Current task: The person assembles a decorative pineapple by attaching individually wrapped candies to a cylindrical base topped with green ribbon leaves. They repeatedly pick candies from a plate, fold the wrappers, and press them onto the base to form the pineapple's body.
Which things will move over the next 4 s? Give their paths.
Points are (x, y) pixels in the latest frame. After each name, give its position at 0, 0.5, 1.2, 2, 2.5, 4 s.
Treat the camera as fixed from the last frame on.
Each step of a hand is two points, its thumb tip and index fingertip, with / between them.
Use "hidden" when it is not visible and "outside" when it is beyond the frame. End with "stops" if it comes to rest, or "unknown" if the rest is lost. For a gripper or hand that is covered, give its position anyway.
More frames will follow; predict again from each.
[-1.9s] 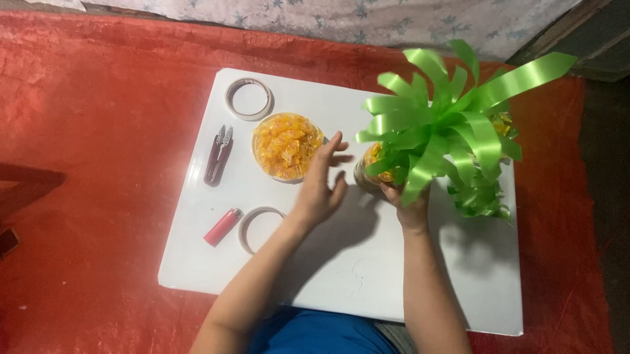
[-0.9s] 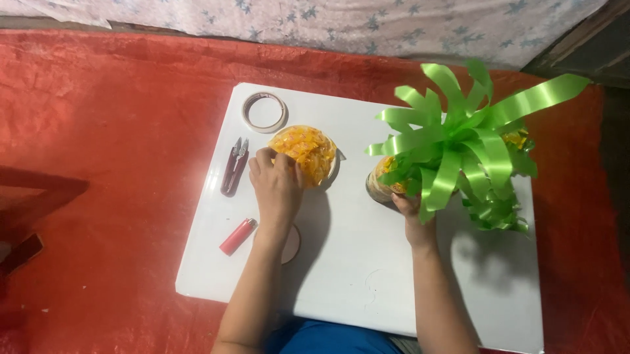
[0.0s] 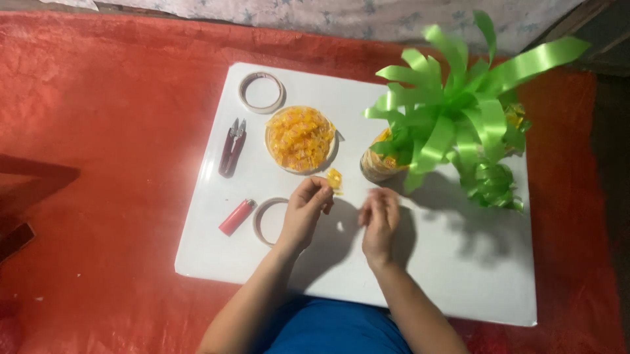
yellow wrapped candy: (335, 180) (351, 199) (349, 198) (355, 199) (342, 202) (346, 206)
left hand: (329, 187)/(330, 188) (343, 204)/(344, 208) (344, 203)/(342, 207) (348, 203)/(342, 189) (340, 196)/(339, 197) (344, 200)/(339, 203)
right hand: (376, 197)/(373, 191) (361, 192)/(355, 192) (352, 191)/(354, 196) (360, 189)/(361, 194) (346, 201)/(343, 194) (339, 215)/(347, 215)

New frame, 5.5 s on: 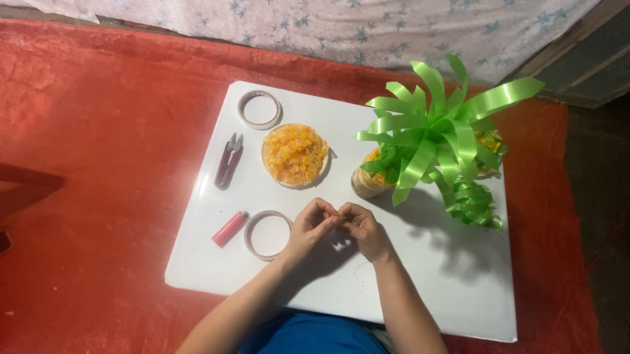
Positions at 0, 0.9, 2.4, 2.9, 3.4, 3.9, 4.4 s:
pineapple decoration with green ribbon leaves: (385, 164) (385, 164) (385, 164) (385, 164) (385, 164) (385, 164) (396, 145)
yellow wrapped candy: (339, 217) (342, 218) (260, 256) (261, 253) (264, 253) stops
left hand: (341, 219)/(338, 214) (348, 225)/(348, 215) (272, 271)/(272, 264) (272, 267)/(272, 264) (269, 265)/(270, 258) (267, 271)/(269, 254) (263, 258)/(266, 253)
right hand: (331, 220)/(336, 223) (334, 221)/(340, 221) (387, 299)/(404, 314) unknown

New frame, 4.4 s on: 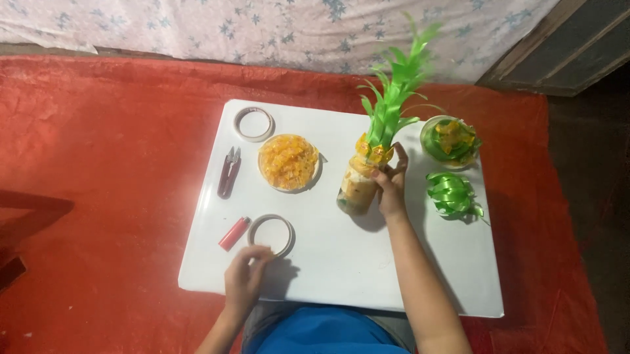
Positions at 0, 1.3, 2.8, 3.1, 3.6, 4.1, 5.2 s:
pineapple decoration with green ribbon leaves: (375, 148) (365, 163) (365, 162) (365, 164) (364, 162) (368, 164) (367, 166)
yellow wrapped candy: (268, 256) (356, 183) (359, 185) (359, 186) stops
left hand: (265, 258)/(268, 253) (356, 180)/(349, 173) (354, 183)/(352, 180) (353, 185)/(350, 180) (352, 184)/(343, 182) (367, 182)/(346, 172) (352, 188)/(341, 175)
right hand: (375, 171)/(395, 145) (365, 183)/(365, 163) (367, 186)/(368, 163) (368, 185)/(369, 164) (357, 185)/(362, 162) (361, 188)/(367, 164) (365, 188)/(370, 166)

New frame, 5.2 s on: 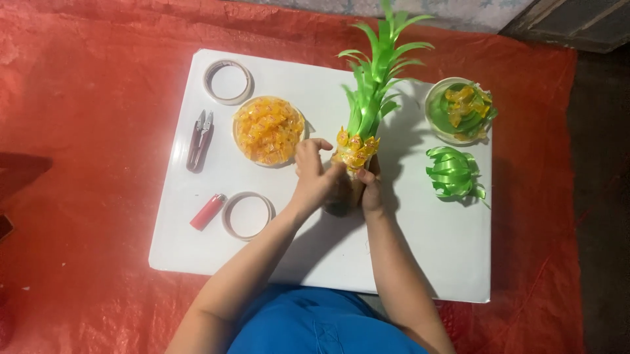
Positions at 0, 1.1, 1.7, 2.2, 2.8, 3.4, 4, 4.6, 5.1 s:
pineapple decoration with green ribbon leaves: (358, 141) (352, 147) (357, 151) (357, 152) (357, 149) (365, 153) (357, 154) (359, 161) (368, 156)
left hand: (339, 167)/(328, 150) (338, 172)/(325, 160) (328, 178)/(324, 164) (343, 176)/(328, 160) (337, 176)/(323, 153) (351, 183)/(329, 154) (341, 215)/(315, 167) (340, 203)/(316, 156) (349, 166)/(346, 145)
right hand: (355, 164)/(364, 137) (348, 173)/(359, 154) (355, 173)/(363, 145) (356, 176)/(362, 147) (360, 169)/(365, 142) (368, 181)/(361, 150) (362, 180)/(364, 151) (353, 183)/(362, 146) (366, 177)/(377, 147)

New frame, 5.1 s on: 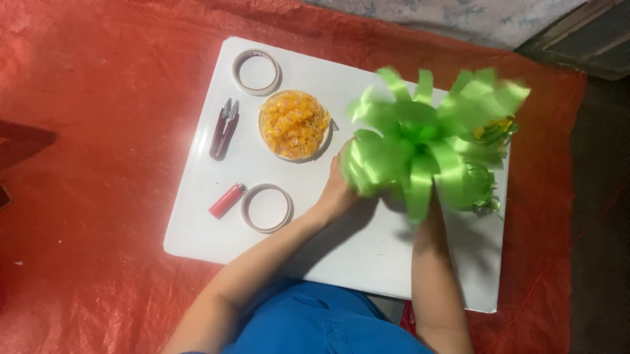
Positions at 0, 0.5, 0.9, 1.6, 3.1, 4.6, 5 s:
yellow wrapped candy: hidden hidden hidden hidden hidden (336, 187) (350, 197)
left hand: (377, 166)/(374, 144) (319, 152)/(319, 134) (288, 127)/(288, 108) (286, 112)/(289, 108) (292, 149)/(301, 133) (321, 181)/(327, 175) (348, 193)/(349, 194)
right hand: (389, 178)/(401, 149) (399, 180)/(413, 155) (397, 184)/(424, 170) (335, 204)/(330, 198) (314, 112)/(308, 109) (340, 187)/(344, 180) (351, 198)/(355, 195)

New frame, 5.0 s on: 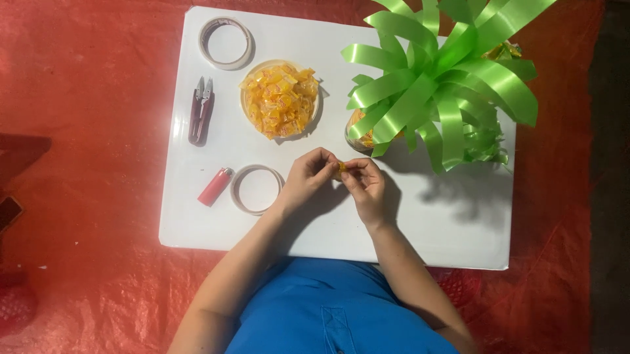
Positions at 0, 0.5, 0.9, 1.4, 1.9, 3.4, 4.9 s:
roll of tape: (257, 190) (257, 190) (257, 190) (257, 190) (257, 190) (258, 188) (218, 35)
left hand: (338, 166)/(339, 167) (344, 171)/(341, 171) (339, 163)/(341, 168) (341, 173)/(342, 175) (336, 166)/(336, 169) (263, 217)/(280, 196) (340, 168)/(339, 174)
right hand: (341, 171)/(346, 167) (347, 170)/(351, 176) (348, 169)/(348, 170) (346, 171)/(348, 175) (351, 164)/(342, 170) (346, 177)/(349, 182) (351, 170)/(336, 175)

